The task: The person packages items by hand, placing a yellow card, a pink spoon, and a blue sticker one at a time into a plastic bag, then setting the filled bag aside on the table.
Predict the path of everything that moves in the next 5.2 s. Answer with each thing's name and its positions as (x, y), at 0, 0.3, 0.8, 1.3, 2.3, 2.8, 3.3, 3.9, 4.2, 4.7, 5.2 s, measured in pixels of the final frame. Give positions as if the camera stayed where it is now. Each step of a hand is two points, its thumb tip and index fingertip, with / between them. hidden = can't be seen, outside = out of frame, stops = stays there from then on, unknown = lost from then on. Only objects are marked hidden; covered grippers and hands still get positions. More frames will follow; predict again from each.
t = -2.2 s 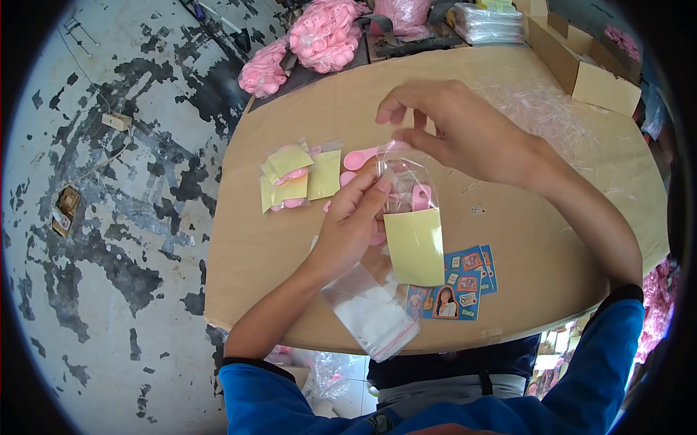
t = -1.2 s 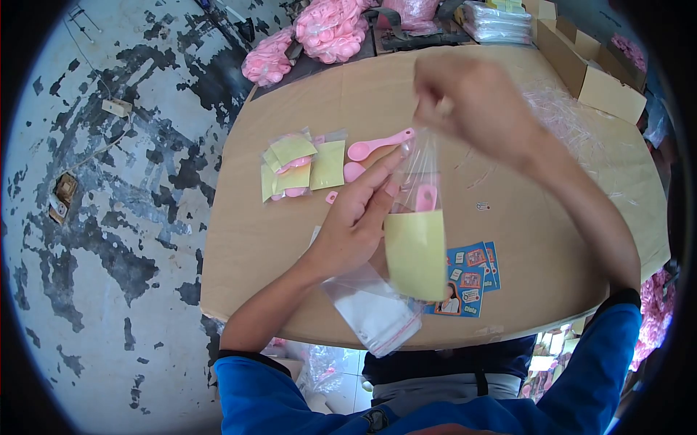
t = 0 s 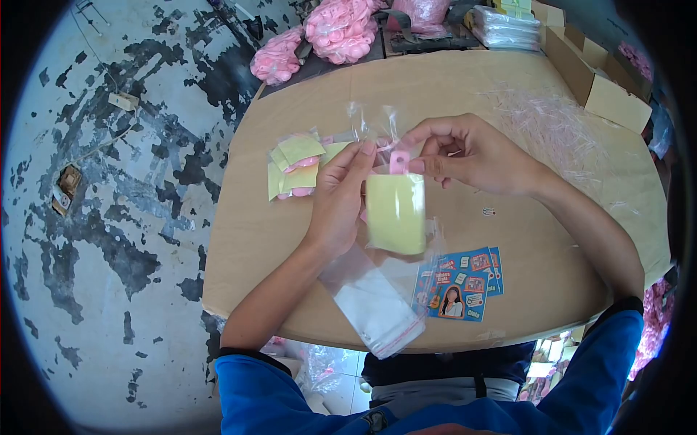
clear bag packed with yellow card and pink spoon: (395, 202) (396, 198) (398, 203) (390, 225) (407, 192) (405, 199) (403, 200) (404, 200) (405, 201) (402, 206) (398, 211)
left hand: (365, 144)/(388, 148) (370, 145)/(392, 151) (372, 148)/(391, 148) (394, 163)/(401, 157) (374, 161)/(387, 142) (368, 161)/(392, 154) (363, 160)/(388, 153) (366, 161)/(385, 150) (362, 165)/(384, 152) (367, 162)/(387, 152) (357, 170)/(382, 163)
right hand: (415, 163)/(403, 155) (411, 162)/(403, 155) (410, 163)/(402, 155) (409, 194)/(406, 185) (427, 148)/(402, 145) (437, 150)/(411, 151) (433, 151)/(409, 155) (435, 148)/(404, 139) (435, 145)/(411, 147) (429, 152)/(413, 154) (429, 156)/(413, 159)

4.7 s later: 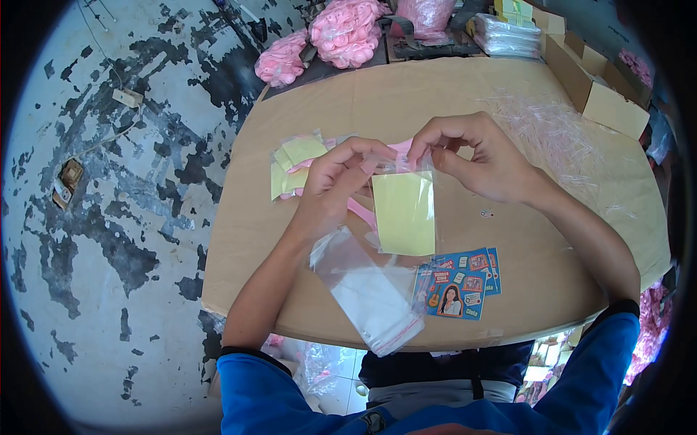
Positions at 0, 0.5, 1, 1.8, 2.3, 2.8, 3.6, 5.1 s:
clear bag packed with yellow card and pink spoon: (404, 206) (400, 210) (395, 215) (397, 213) (399, 211) (402, 196) (314, 135) (337, 142)
clear plastic bag: (405, 271) (405, 271) (405, 271) (405, 271) (405, 271) (405, 271) (405, 271) (419, 197)
left hand: (370, 162)/(390, 153) (361, 170)/(385, 163) (354, 168)/(382, 172) (387, 175)/(385, 177) (388, 180)/(381, 179) (399, 200)/(379, 170) (295, 120)/(274, 103) (391, 190)/(428, 173)
right hand: (430, 154)/(415, 156) (431, 158)/(415, 160) (428, 170)/(412, 172) (434, 164)/(418, 168) (437, 165)/(422, 169) (422, 152)/(412, 133) (405, 218)/(400, 198) (440, 188)/(414, 132)

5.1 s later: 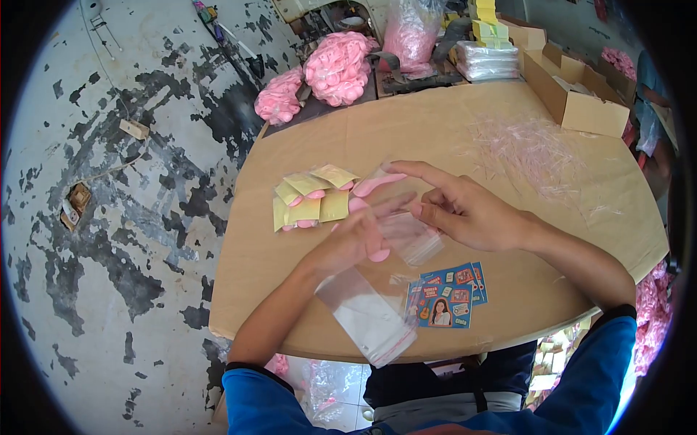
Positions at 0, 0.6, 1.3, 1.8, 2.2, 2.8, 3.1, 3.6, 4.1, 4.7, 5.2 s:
clear plastic bag: (401, 221) (362, 199) (335, 178) (322, 188) (328, 168) (386, 239) (312, 185) (289, 171) (340, 185) (464, 199) (408, 198)
blue sticker card with yellow back: (441, 298) (435, 282) (425, 226) (421, 212) (397, 211) (389, 232) (290, 184) (275, 174) (317, 187) (462, 211) (415, 214)
pink plastic spoon: (377, 182) (377, 182) (377, 182) (377, 182) (377, 182) (377, 182) (377, 182) (387, 157) (373, 182) (456, 205) (404, 177)
left hand: (376, 216)/(411, 200) (373, 191)/(374, 176) (370, 191)/(365, 173) (383, 197)/(378, 178) (384, 194)/(391, 186) (415, 240)/(421, 209) (329, 175)/(322, 152) (311, 163)/(301, 142) (341, 176)/(343, 150) (429, 236)/(404, 175) (415, 243)/(417, 209)
right hand: (417, 212)/(393, 166) (438, 277)/(440, 261) (436, 235)/(440, 235) (431, 219)/(423, 219) (419, 228)/(411, 228) (412, 240)/(411, 240) (416, 214)/(416, 216) (400, 170)/(400, 168) (392, 184)/(382, 179) (459, 168)/(463, 158) (416, 152)/(416, 130)

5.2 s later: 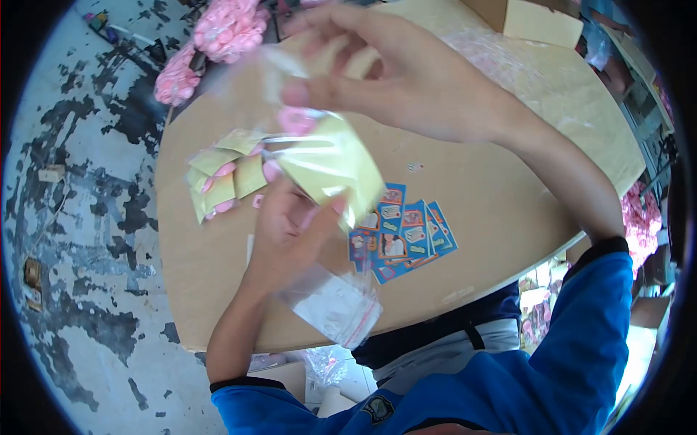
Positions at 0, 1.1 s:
clear plastic bag: (313, 150) (364, 268)
blue sticker card with yellow back: (330, 169) (364, 291)
pink plastic spoon: (297, 123) (362, 238)
left hand: (343, 204)/(335, 158) (337, 202)/(359, 167)
right hand: (300, 83)/(304, 54) (336, 160)/(346, 150)

